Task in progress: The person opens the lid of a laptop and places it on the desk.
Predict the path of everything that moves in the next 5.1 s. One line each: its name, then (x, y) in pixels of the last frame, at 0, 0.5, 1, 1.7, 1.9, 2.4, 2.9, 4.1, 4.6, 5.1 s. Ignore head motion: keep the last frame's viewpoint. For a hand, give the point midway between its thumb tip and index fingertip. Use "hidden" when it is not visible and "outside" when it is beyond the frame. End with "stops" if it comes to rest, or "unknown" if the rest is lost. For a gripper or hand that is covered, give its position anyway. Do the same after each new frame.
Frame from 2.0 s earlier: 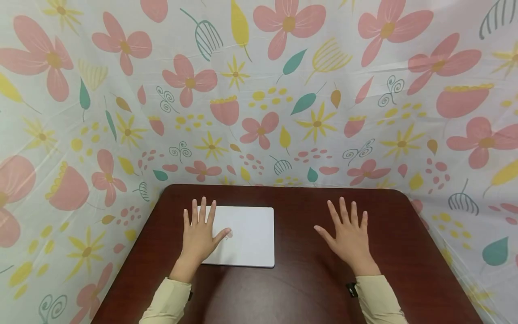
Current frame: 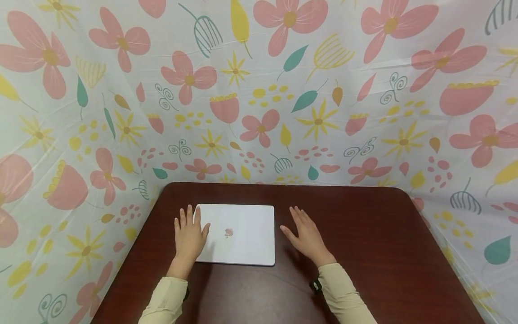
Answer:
silver laptop: (231, 234) (231, 234) (231, 234) (231, 233) (231, 233) (233, 233) (239, 234) (260, 234) (267, 234) (273, 235)
left hand: (212, 216) (205, 224) (201, 232) (201, 236) (200, 236) (203, 237) (209, 238) (234, 238) (240, 239) (246, 239)
right hand: (295, 218) (286, 227) (282, 233) (277, 238) unknown

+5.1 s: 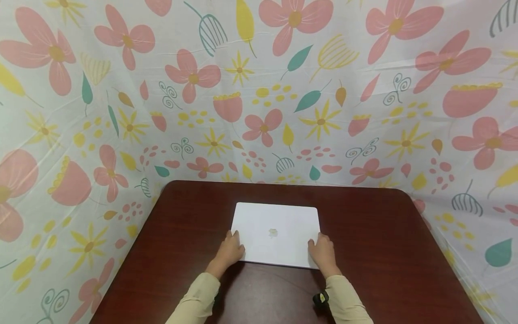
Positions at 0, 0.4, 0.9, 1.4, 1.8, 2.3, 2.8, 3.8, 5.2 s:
left hand: (248, 238) (250, 238) (249, 237) (245, 242) (245, 246) (246, 248) (245, 249) (245, 246) (248, 250)
right hand: (325, 238) (328, 237) (325, 236) (324, 254) (331, 259) (332, 259) (333, 257) (338, 251) (338, 216)

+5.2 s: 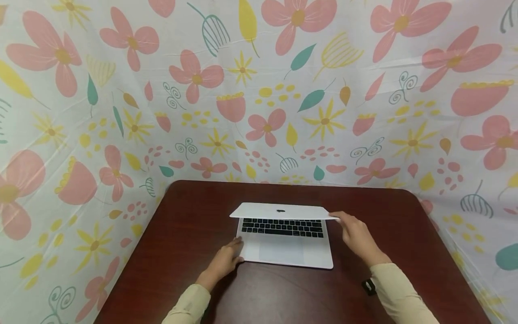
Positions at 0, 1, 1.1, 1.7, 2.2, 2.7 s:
silver laptop: (282, 231) (284, 222) stops
right hand: (342, 217) (343, 182) (342, 179) (338, 167) stops

